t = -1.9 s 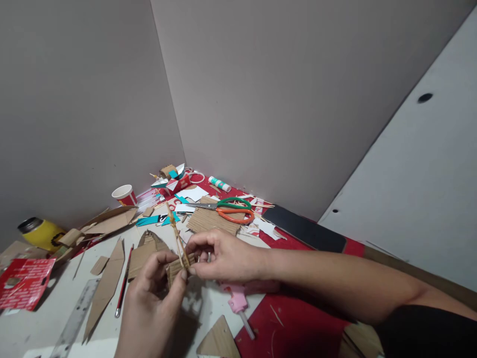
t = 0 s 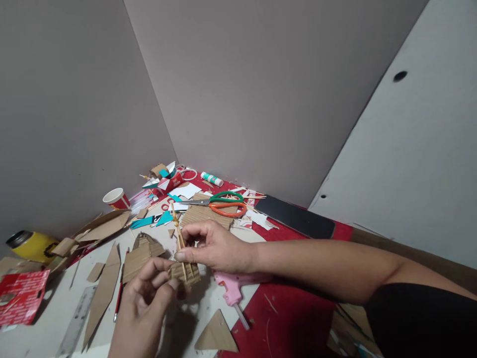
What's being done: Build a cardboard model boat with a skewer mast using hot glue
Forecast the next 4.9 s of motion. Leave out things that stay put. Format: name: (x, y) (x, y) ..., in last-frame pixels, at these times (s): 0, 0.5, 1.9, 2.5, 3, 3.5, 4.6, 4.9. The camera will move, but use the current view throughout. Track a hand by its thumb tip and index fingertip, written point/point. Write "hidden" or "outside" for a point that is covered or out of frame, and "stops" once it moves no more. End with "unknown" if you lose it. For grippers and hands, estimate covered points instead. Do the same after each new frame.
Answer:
bound wooden skewer mast: (180, 237) (177, 236) (198, 237) (202, 221) (199, 227) (194, 221) (194, 233) (194, 236)
small corrugated cardboard piece: (184, 272) (185, 274) (177, 259) (179, 254) (178, 266) (174, 258) (179, 272) (179, 279)
left hand: (180, 272)/(180, 273) (188, 269)/(177, 279) (175, 283)/(182, 261) (144, 264)/(151, 264) (178, 262)/(166, 246) (174, 260)/(163, 244) (173, 265)/(175, 251) (176, 262)/(179, 259)
right hand: (173, 265)/(188, 258) (174, 264)/(187, 259) (180, 259)/(183, 265) (183, 245)/(188, 250) (180, 256)/(187, 259) (176, 247)/(184, 253) (178, 250)/(170, 257) (176, 258)/(168, 264)

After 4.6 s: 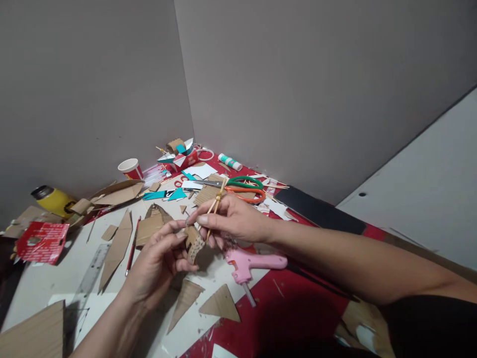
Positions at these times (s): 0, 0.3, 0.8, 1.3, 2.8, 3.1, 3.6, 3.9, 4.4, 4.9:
bound wooden skewer mast: (214, 207) (214, 210) (217, 196) (221, 193) (225, 188) (226, 189) (218, 194) (218, 196) (225, 187) (218, 195)
small corrugated cardboard piece: (194, 242) (194, 248) (191, 225) (195, 226) (187, 201) (187, 203) (191, 208) (192, 211) (192, 201) (189, 214)
small cardboard rectangle: (110, 233) (110, 233) (110, 233) (110, 233) (145, 225) (187, 233) (203, 231) (201, 233) (198, 234) (209, 233)
left hand: (188, 235)/(190, 223) (192, 232)/(193, 230) (177, 223)/(185, 231) (185, 256)/(178, 230) (144, 224)/(137, 224) (187, 237)/(179, 246) (202, 236)/(192, 241) (201, 238)/(189, 242) (192, 244)/(192, 238) (195, 265)/(209, 245)
right hand: (196, 221)/(186, 227) (194, 228)/(184, 233) (199, 205)/(190, 211) (200, 205)/(191, 209) (204, 195)/(198, 195) (203, 198)/(196, 198) (203, 204)/(194, 204) (202, 207)/(191, 207) (207, 196)/(197, 194) (201, 208)/(193, 206)

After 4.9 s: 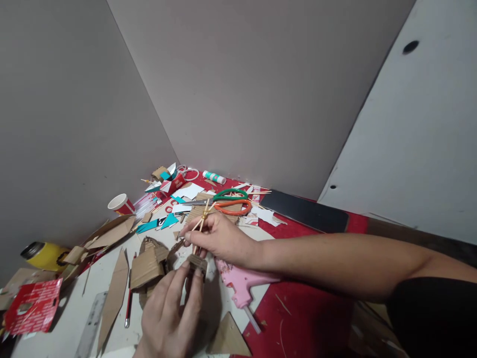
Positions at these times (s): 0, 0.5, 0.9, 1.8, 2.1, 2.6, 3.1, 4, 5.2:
bound wooden skewer mast: (200, 222) (202, 223) (200, 224) (197, 226) (196, 231) (190, 228) (185, 232) (175, 231) (200, 262)
small corrugated cardboard piece: (176, 247) (177, 248) (177, 246) (176, 245) (172, 248) (180, 234) (177, 235) (188, 252) (195, 256)
small cardboard rectangle: (197, 264) (197, 263) (188, 267) (191, 262) (190, 265) (191, 267) (188, 267) (182, 264) (187, 278)
pink hot glue gun: (241, 280) (241, 280) (241, 280) (241, 280) (241, 280) (241, 280) (241, 280) (240, 281) (265, 276)
left hand: (191, 301)/(200, 276) (191, 280)/(195, 268) (183, 285)/(191, 275) (188, 279)/(187, 268) (188, 269)/(183, 257) (191, 265)/(185, 261) (190, 267)/(185, 262) (183, 264)/(178, 263) (187, 288)/(187, 276)
right hand: (186, 238)/(178, 238) (187, 241)/(179, 241) (186, 239)/(180, 239) (184, 251)/(175, 239) (184, 257)/(173, 243) (184, 253)/(173, 241) (183, 254)/(172, 244) (257, 289)/(244, 276) (253, 299)/(268, 297)

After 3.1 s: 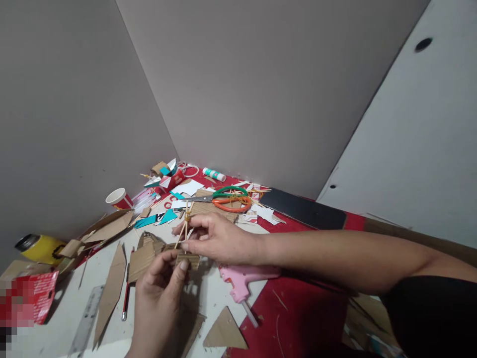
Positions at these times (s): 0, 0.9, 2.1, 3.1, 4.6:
bound wooden skewer mast: (185, 227) (175, 226) (200, 256) (243, 291) (248, 293)
small corrugated cardboard piece: (177, 230) (188, 246) (194, 250) (207, 258) (218, 261)
small cardboard rectangle: (188, 262) (182, 258) (186, 272) (205, 269) (207, 273)
pink hot glue gun: (239, 276) (238, 276) (264, 270) (255, 274) (255, 276)
left hand: (189, 261)/(185, 256) (183, 258)/(177, 257) (186, 282)/(186, 271) (192, 306)/(209, 287) (193, 302)/(210, 290)
right hand: (183, 248)/(171, 238) (255, 284)/(242, 271) (253, 293)/(268, 292) (255, 296)/(269, 290) (258, 296)/(274, 292)

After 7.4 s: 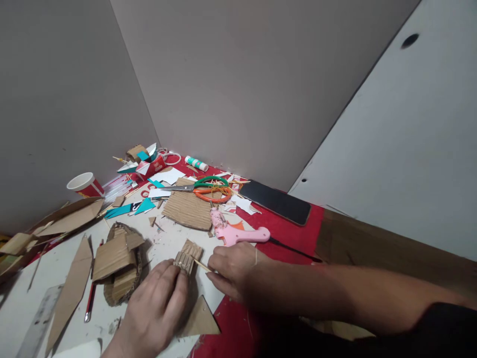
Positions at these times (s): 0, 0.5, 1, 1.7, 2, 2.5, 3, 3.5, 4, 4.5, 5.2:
bound wooden skewer mast: (209, 270) (206, 265) (205, 264) (199, 264) (198, 264) (197, 265) (181, 228) (183, 226) (184, 230) (185, 234) (183, 236)
small corrugated cardboard piece: (192, 250) (190, 253) (187, 253) (187, 251) (186, 252) (185, 251) (177, 246) (187, 253) (179, 254) (182, 254) (184, 255)
small cardboard rectangle: (184, 263) (185, 263) (186, 264) (182, 262) (184, 261) (184, 262) (163, 257) (171, 262) (182, 270) (187, 270) (187, 270)
left hand: (174, 296)/(186, 277) (176, 297)/(188, 277) (177, 298)/(190, 278) (178, 297)/(191, 278) (177, 297)/(190, 278) (175, 297)/(189, 278) (160, 265)/(156, 261) (173, 262)/(161, 262) (186, 268)/(175, 268) (190, 268)/(186, 265) (191, 267)/(174, 262)
right hand: (208, 276)/(215, 273) (212, 270)/(216, 272) (214, 270)/(216, 273) (214, 266)/(210, 268) (214, 266)/(208, 268) (213, 270)/(207, 269) (216, 228)/(208, 225) (192, 254)/(188, 259) (190, 253)/(188, 259) (191, 253)/(191, 258) (191, 253)/(187, 256)

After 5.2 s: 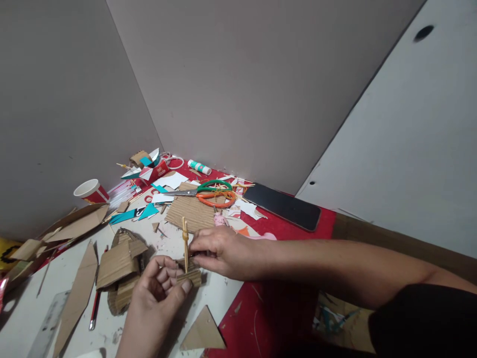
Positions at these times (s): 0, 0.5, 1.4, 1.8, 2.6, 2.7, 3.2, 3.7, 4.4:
bound wooden skewer mast: (186, 244) (192, 250) (107, 225) (112, 227) (112, 224) (109, 224) (111, 226) (109, 231) (107, 233)
small corrugated cardboard piece: (187, 264) (183, 259) (127, 233) (130, 233) (134, 239) (131, 240) hidden hidden hidden
small cardboard rectangle: (189, 279) (191, 283) (89, 243) (98, 246) (99, 253) (97, 253) (98, 249) (106, 250) (103, 252)
left hand: (193, 277)/(177, 271) (192, 280)/(175, 268) (97, 245)/(92, 238) (105, 247)/(101, 239) (103, 256)/(104, 251) (102, 257)/(105, 252) (97, 249)/(94, 246) (111, 251)/(110, 245) (98, 264)/(114, 248)
right hand: (194, 261)/(190, 264) (194, 257)/(188, 260) (134, 235)/(130, 237) (136, 235)/(133, 236) (116, 223)/(117, 217) (112, 224)/(114, 224) (109, 231)/(110, 232) (107, 238)/(105, 239) (105, 243)/(106, 242)

